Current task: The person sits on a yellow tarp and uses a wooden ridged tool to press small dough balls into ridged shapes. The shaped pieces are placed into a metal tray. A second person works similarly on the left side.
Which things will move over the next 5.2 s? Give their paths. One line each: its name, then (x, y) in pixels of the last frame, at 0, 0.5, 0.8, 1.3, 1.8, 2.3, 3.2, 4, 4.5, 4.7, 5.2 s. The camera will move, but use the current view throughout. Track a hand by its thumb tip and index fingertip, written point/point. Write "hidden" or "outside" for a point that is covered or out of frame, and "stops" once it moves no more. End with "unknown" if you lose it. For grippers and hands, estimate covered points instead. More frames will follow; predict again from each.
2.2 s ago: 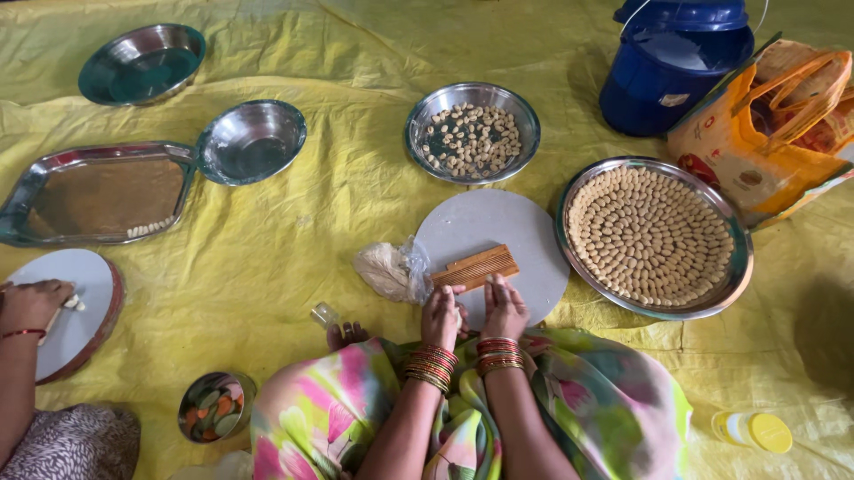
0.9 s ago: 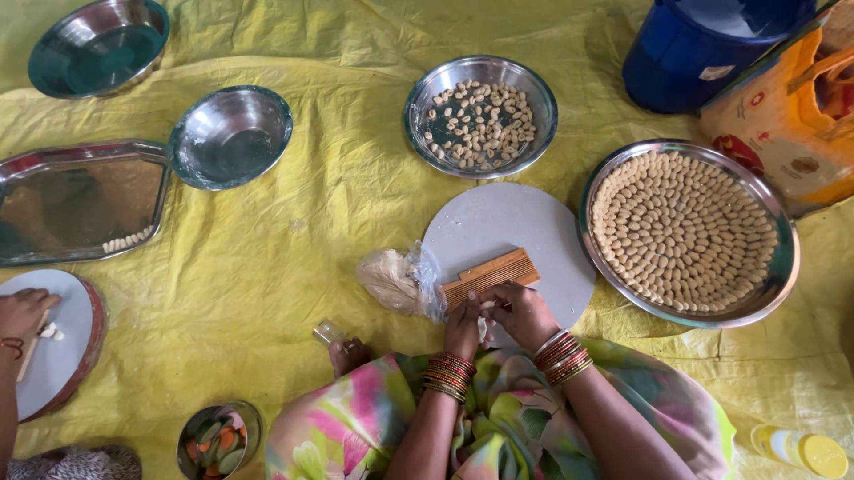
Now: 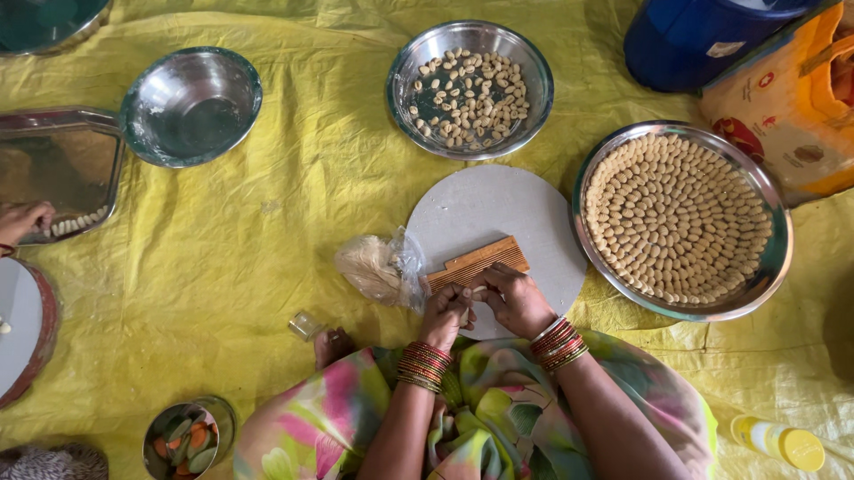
wooden ridged comb: (478, 265) (478, 265) (487, 269) (484, 272) (490, 275) (500, 276) (493, 276) stops
small dough piece: (478, 289) (496, 269) (534, 253) (521, 261) (535, 256) (548, 238) (540, 250) (537, 253) (521, 263) (514, 267) (498, 276)
left hand: (469, 294)/(469, 301) (466, 292)/(467, 301) (451, 292)/(453, 286) (446, 293)/(451, 309) (463, 315)/(434, 274) (475, 314)/(452, 286) (464, 314)/(447, 283) stops
right hand: (476, 296)/(472, 288) (497, 270)/(495, 263) (532, 253)/(534, 246) (522, 261)/(524, 252) (538, 255)/(537, 248) (549, 235)/(545, 244) (539, 250)/(541, 245) (537, 254)/(538, 248) (490, 279)/(491, 269) (490, 280)/(491, 270) (498, 275)/(503, 264)

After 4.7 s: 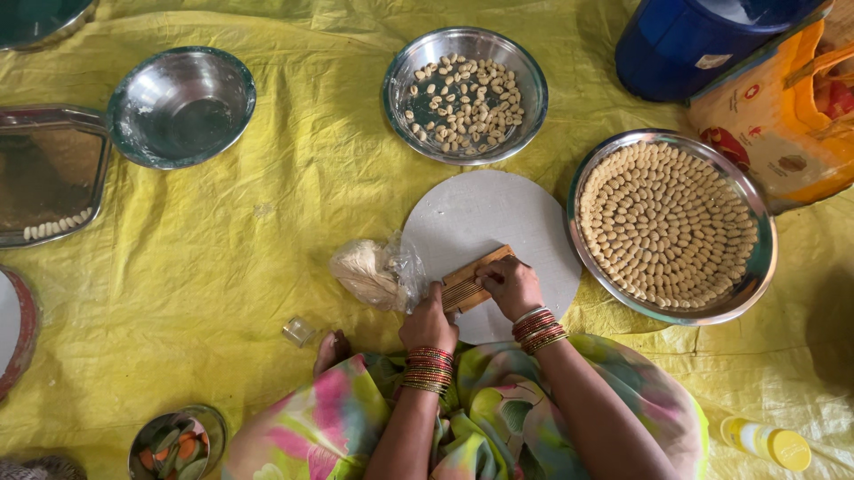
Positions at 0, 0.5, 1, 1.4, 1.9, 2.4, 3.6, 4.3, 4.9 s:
small dough piece: (504, 268) (488, 277) (494, 272) (500, 268) (507, 264) (512, 263) hidden (512, 146) hidden
left hand: (447, 320)/(438, 288) (449, 319)/(438, 286) (449, 319)/(438, 285) (451, 319)/(437, 284) (454, 316)/(438, 284) (452, 317)/(437, 284) (460, 307)/(437, 279) (451, 286)/(432, 267) (437, 277)/(438, 256)
right hand: (479, 281)/(481, 272) (487, 277)/(493, 266) (497, 272)/(501, 262) (503, 268)/(507, 258) (512, 265)/(514, 255) (521, 262)/(520, 256) (525, 256)/(523, 248) (529, 235)/(543, 201) (457, 316)/(446, 292)

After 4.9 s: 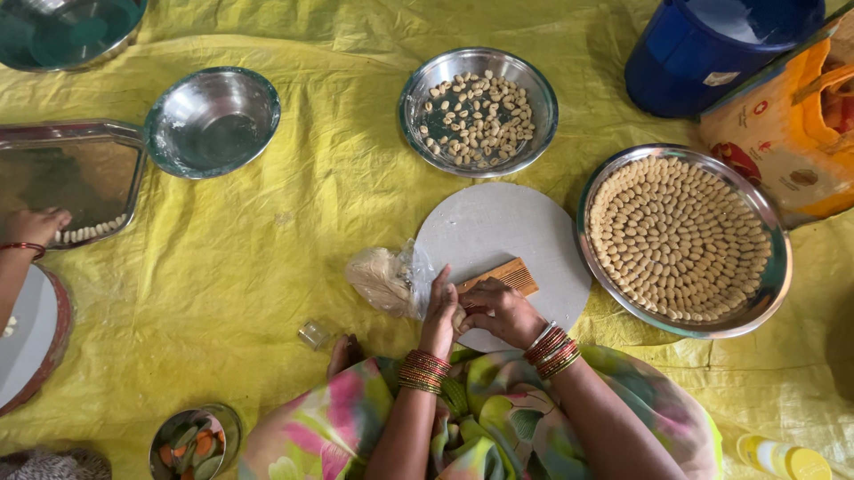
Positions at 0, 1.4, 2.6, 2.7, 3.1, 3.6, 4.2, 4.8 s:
left hand: (450, 286)/(450, 267) (459, 290)/(461, 280) (472, 323)/(451, 290) (473, 323)/(452, 290) (472, 323)/(451, 290) (469, 321)/(452, 291) (469, 321)/(452, 296) (465, 322)/(450, 298)
right hand: (468, 324)/(458, 300) (543, 250)/(540, 243) (542, 254)/(535, 243) (540, 257)/(537, 245) (539, 254)/(538, 248) (519, 271)/(516, 261) (465, 306)/(464, 295) (469, 303)/(471, 291)

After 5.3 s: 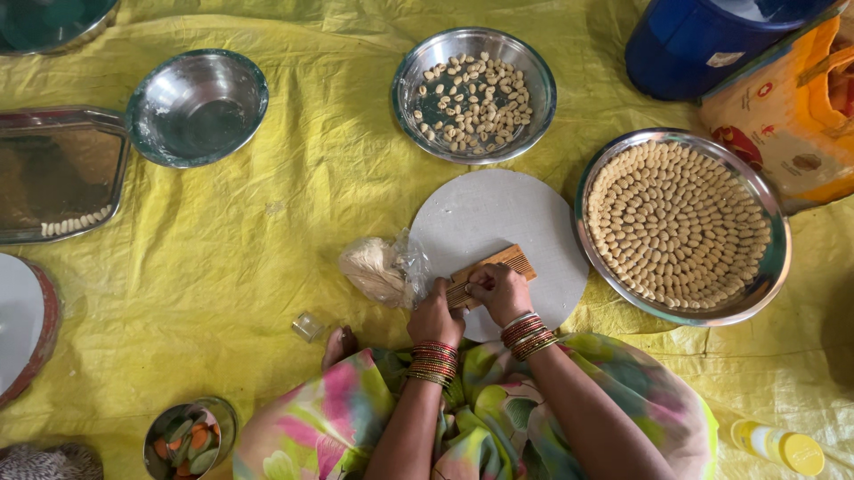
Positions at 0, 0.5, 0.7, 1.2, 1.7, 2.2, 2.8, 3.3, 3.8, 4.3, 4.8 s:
small dough piece: (468, 289) (474, 284) (478, 282) (486, 279) (486, 281) (489, 279) (502, 226) (514, 173) hidden hidden hidden
left hand: (458, 309)/(445, 287) (457, 309)/(445, 286) (457, 310)/(444, 285) (457, 313)/(446, 284) (459, 310)/(445, 284) (459, 311)/(446, 286) (461, 311)/(446, 285) (461, 295)/(443, 271) (431, 277)/(441, 263) (452, 279)/(459, 264) (467, 281)/(463, 259)
right hand: (470, 288)/(475, 279) (478, 285)/(482, 275) (482, 283)/(485, 273) (494, 279)/(498, 273) (499, 271)/(499, 269) (483, 285)/(490, 272) (492, 288)/(485, 279) (527, 240)/(536, 211) (454, 327)/(447, 302) (471, 304)/(462, 300) (475, 291)/(468, 280)

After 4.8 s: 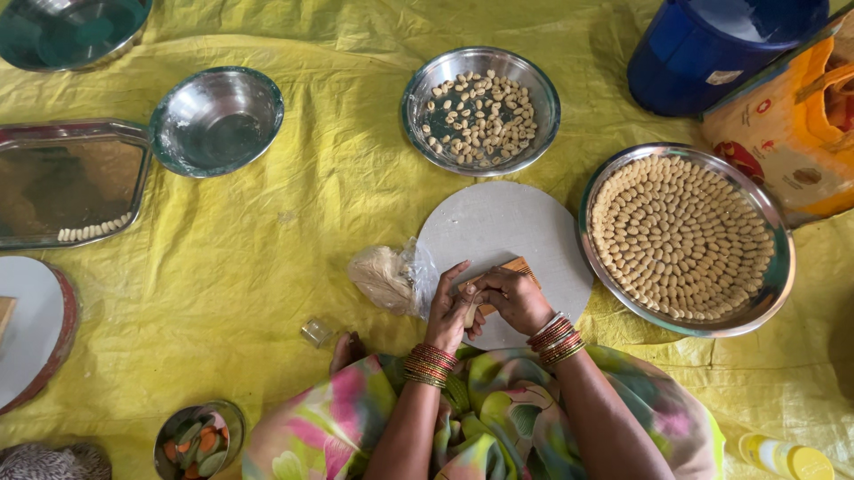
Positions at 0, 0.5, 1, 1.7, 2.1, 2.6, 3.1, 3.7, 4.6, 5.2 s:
small dough piece: hidden (540, 256) (537, 259) (518, 259) (519, 254) (532, 254) (527, 258) (529, 251) hidden hidden
left hand: (471, 286)/(468, 265) (461, 289)/(445, 259) (479, 299)/(466, 305) (479, 316)/(452, 284) stops
right hand: (479, 297)/(473, 286) (541, 257)/(542, 248) (535, 256)/(538, 251) (523, 261)/(521, 258) (526, 253)/(529, 262) (537, 260)/(532, 239) (525, 258)/(532, 244) (529, 250)/(528, 253) (534, 256)/(530, 252) (482, 288)/(482, 278)

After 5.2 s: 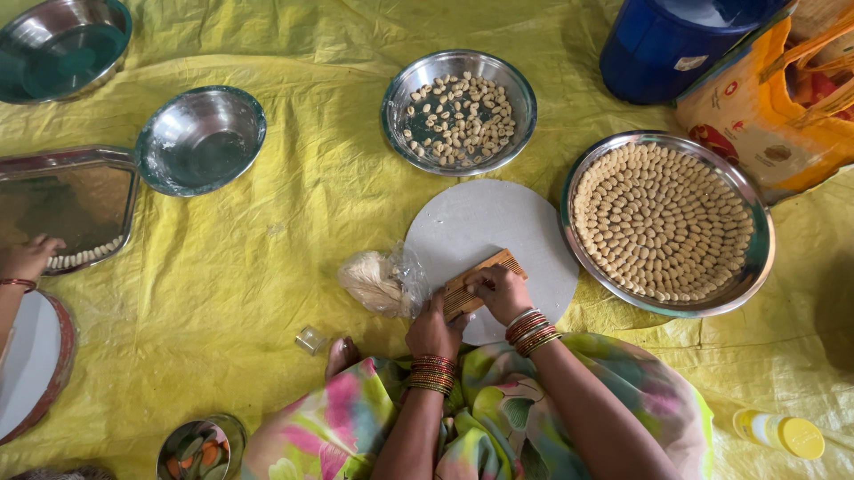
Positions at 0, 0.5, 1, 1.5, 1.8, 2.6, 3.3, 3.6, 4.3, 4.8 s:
small dough piece: hidden (474, 288) (478, 284) (483, 281) (486, 279) (494, 276) (495, 276) (494, 275) hidden hidden
left hand: (470, 317)/(442, 287) (464, 315)/(442, 289) (462, 316)/(442, 289) (463, 315)/(442, 289) (464, 315)/(442, 289) (463, 315)/(442, 287) (462, 317)/(441, 288) (461, 317)/(441, 288) (464, 316)/(443, 289) (461, 296)/(429, 271)
right hand: (471, 289)/(471, 280) (475, 289)/(480, 280) (479, 284)/(483, 275) (485, 281)/(489, 272) (488, 280)/(492, 271) (499, 276)/(506, 272) (507, 266)/(509, 263) (484, 286)/(493, 267) (495, 277)/(501, 262) (487, 309)/(482, 304)

